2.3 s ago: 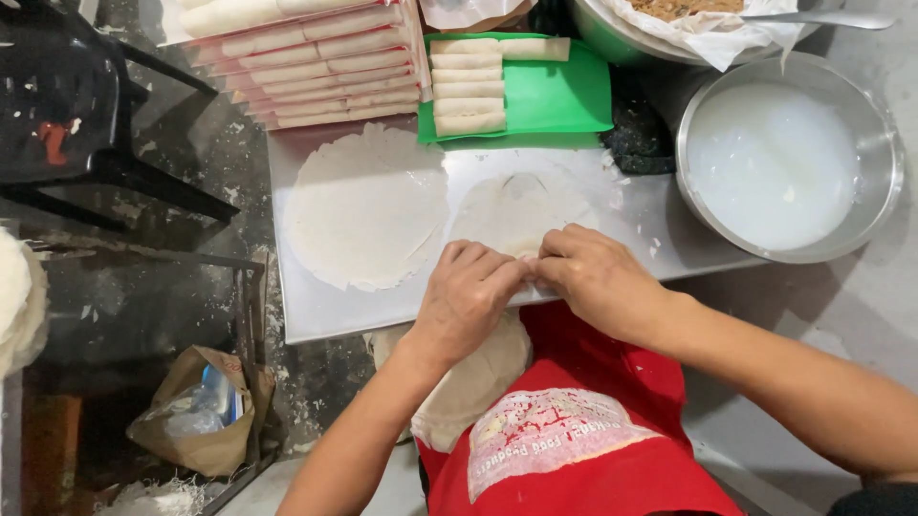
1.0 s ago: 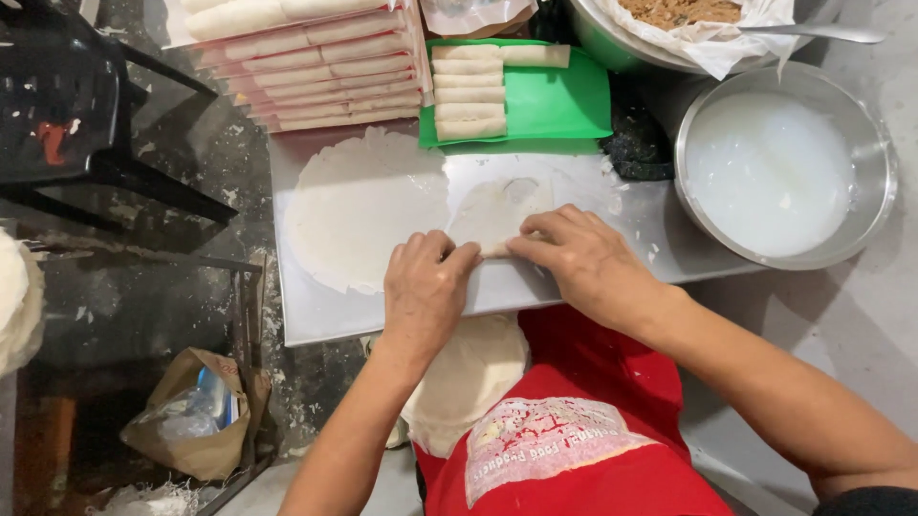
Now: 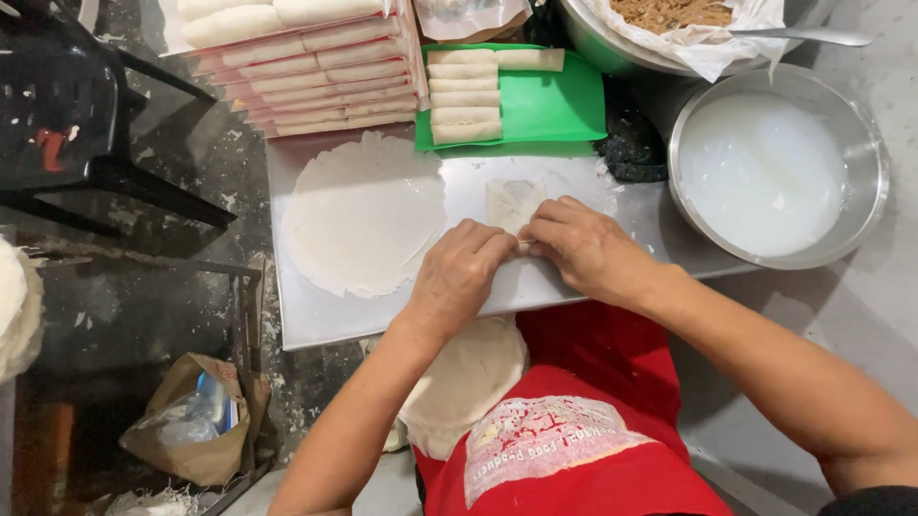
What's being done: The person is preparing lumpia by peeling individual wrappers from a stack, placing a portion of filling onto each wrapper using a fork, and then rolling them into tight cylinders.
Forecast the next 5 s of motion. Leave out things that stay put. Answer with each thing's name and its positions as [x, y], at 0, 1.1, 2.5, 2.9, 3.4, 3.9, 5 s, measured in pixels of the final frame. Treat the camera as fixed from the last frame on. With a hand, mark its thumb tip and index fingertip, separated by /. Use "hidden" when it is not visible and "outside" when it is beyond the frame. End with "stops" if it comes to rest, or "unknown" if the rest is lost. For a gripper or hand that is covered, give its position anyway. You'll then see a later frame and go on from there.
rolled lumpia: [516, 244] [518, 210] [540, 85] [520, 75] stops
lumpia wrapper: [364, 215] [364, 215] [364, 215] [364, 215] [369, 215] [489, 267] [510, 238]
left hand: [510, 246]/[511, 246] [495, 216]/[494, 212] [506, 170]/[505, 143] [497, 173]/[499, 144] [345, 281]/[331, 262] [397, 235]/[419, 204] [494, 297]/[503, 310]
right hand: [527, 246]/[527, 249] [538, 204]/[530, 205] [559, 93]/[560, 82] [551, 75]/[543, 81] [392, 258]/[395, 259] [514, 195]/[495, 191] [474, 233]/[499, 167]

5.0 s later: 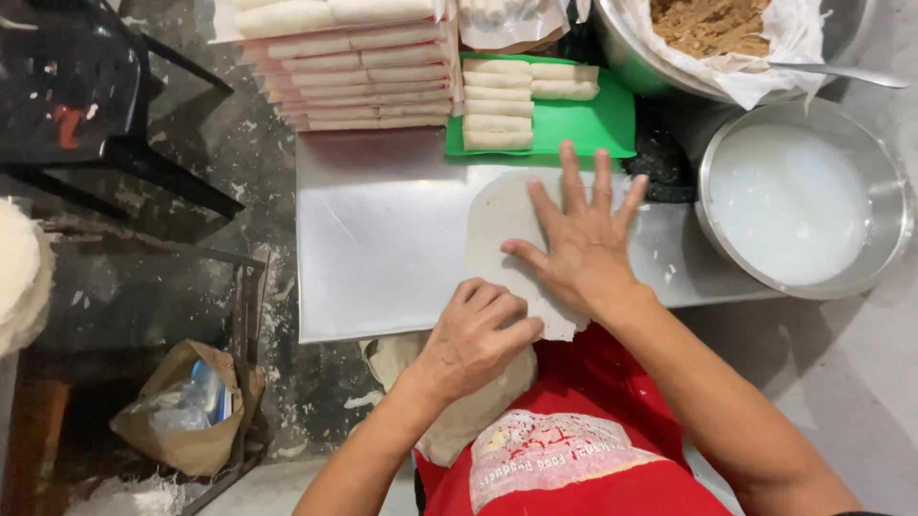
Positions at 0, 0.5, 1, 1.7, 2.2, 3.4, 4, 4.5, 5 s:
metal fork: [823, 69] [823, 69] [786, 57] outside [743, 12] [574, 281] [578, 282] [575, 277] [574, 251]
right hand: [502, 243]/[530, 179] [519, 229]/[542, 163] [826, 73]/[792, 75] outside [808, 0]/[766, 4] [621, 292]/[582, 281] [631, 275]/[594, 277] [626, 275]/[596, 274] [625, 263]/[592, 252]

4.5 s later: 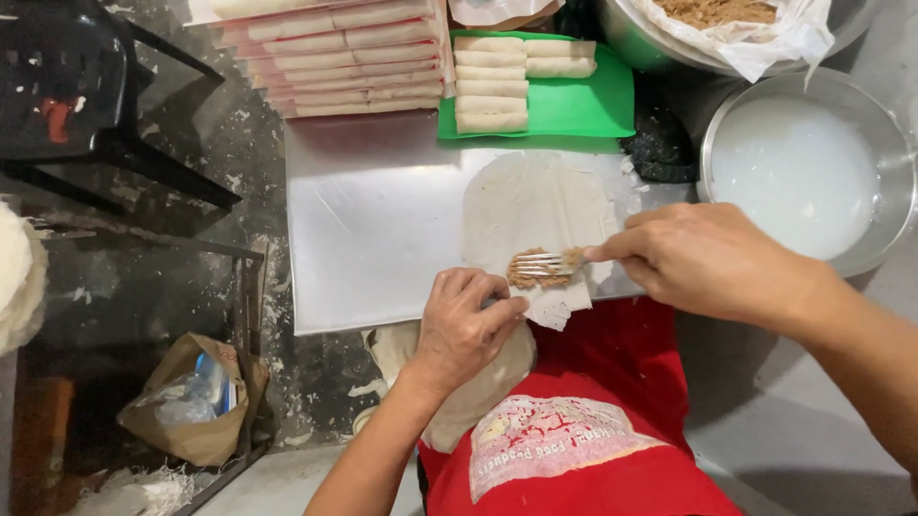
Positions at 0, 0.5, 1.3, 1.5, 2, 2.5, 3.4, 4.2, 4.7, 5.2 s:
lumpia wrapper: [538, 234] [537, 232] [544, 219] [551, 220] [543, 209] [543, 235] [537, 220] [531, 221] [532, 224] [531, 210]
metal fork: [571, 259] [570, 233] [825, 1] stops
portion of brown filling: [536, 268] [547, 264] [547, 264] [537, 237] hidden hidden hidden hidden hidden hidden
left hand: [521, 302]/[521, 300] [522, 302]/[521, 302] [512, 265]/[525, 262] [515, 212]/[526, 201] [541, 230]/[544, 215] [536, 273]/[536, 266] [526, 245]/[555, 241] [522, 236]/[520, 226] [523, 244]/[523, 236] [524, 229]/[517, 226]
right hand: [624, 256]/[593, 257] [623, 245]/[590, 234] [625, 199]/[623, 156] [591, 273]/[580, 217] [551, 242]/[547, 222] [557, 277]/[553, 271] [572, 232]/[555, 226] [545, 239]/[528, 238] [542, 251]/[541, 238] [536, 224]/[543, 228]

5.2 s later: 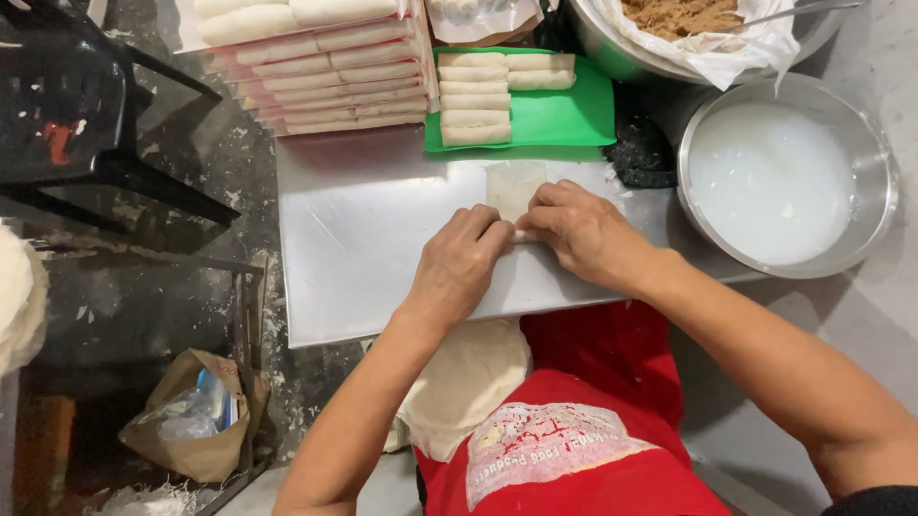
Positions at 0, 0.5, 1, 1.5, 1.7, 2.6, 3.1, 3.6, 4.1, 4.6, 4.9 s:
lumpia wrapper: [516, 222] [513, 218] [517, 204] [525, 185] [519, 181] [545, 100] [536, 96] [503, 114] stops
small stack of lumpia wrappers: hidden hidden hidden hidden hidden hidden hidden hidden [440, 383] [505, 419] [429, 255]
left hand: [510, 241]/[503, 238] [500, 225]/[494, 230] [494, 214]/[491, 216] [494, 191]/[490, 193] [490, 188]/[491, 189] [474, 144]/[470, 132] [458, 156]/[465, 138] [454, 345]/[461, 338] [399, 355]/[395, 353] [424, 447]/[426, 451] [361, 302]/[359, 302]
right hand: [522, 235]/[529, 239] [523, 220]/[524, 222] [536, 212]/[530, 209] [537, 185]/[535, 190] [535, 192]/[537, 188] [562, 125]/[560, 108] [567, 106]/[564, 87] [545, 288]/[538, 289] [472, 380]/[477, 359] [526, 383]/[515, 377] [500, 228]/[491, 182]

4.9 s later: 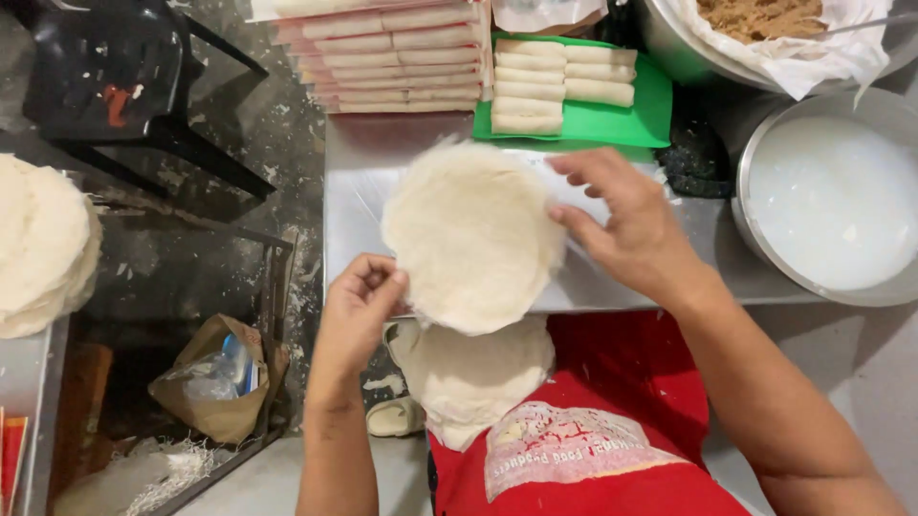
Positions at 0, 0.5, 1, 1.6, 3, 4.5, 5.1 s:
small stack of lumpia wrappers: [473, 236] [474, 233] [516, 237] [519, 232] [677, 191] [556, 238] [562, 238]
round lumpia wrapper: hidden hidden hidden hidden [422, 221] [404, 219] [404, 219]
left hand: [400, 277]/[397, 277] [385, 213]/[362, 184] [429, 236]/[404, 192] [461, 291]/[418, 214] [358, 199]/[349, 205] [503, 273]/[492, 249] [492, 273]/[492, 249]
right hand: [550, 216]/[546, 168] [493, 313]/[470, 301] [540, 287]/[526, 280] [526, 298]/[526, 298] [772, 130]/[729, 103] [519, 300]/[520, 278] [562, 261]/[546, 245]

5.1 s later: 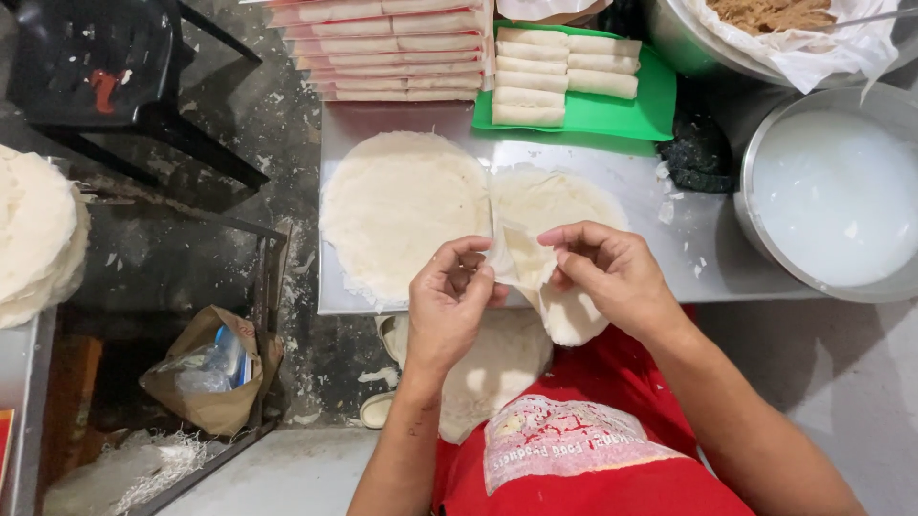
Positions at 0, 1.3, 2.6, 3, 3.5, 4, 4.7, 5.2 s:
small stack of lumpia wrappers: [562, 236] [626, 258] [594, 223] [592, 234] [587, 231] [583, 230] [574, 266] [580, 267]
round lumpia wrapper: [511, 255] [454, 269] [410, 217] stops
round lumpia wrapper: hidden hidden hidden hidden hidden [553, 280] [542, 261] [524, 262]
left hand: [491, 271]/[492, 247] [373, 213]/[387, 226] [521, 282]/[513, 265] [566, 285]/[546, 266] [548, 290]/[538, 252] [536, 283]/[521, 248] [527, 269]/[528, 226] [497, 282]/[529, 247]
right hand: [562, 259]/[546, 243] [695, 193]/[681, 184] [575, 288]/[565, 275] [564, 289]/[562, 279] [566, 283]/[561, 261] [578, 268]/[568, 250] [578, 267]/[558, 249] [594, 238]/[581, 217]

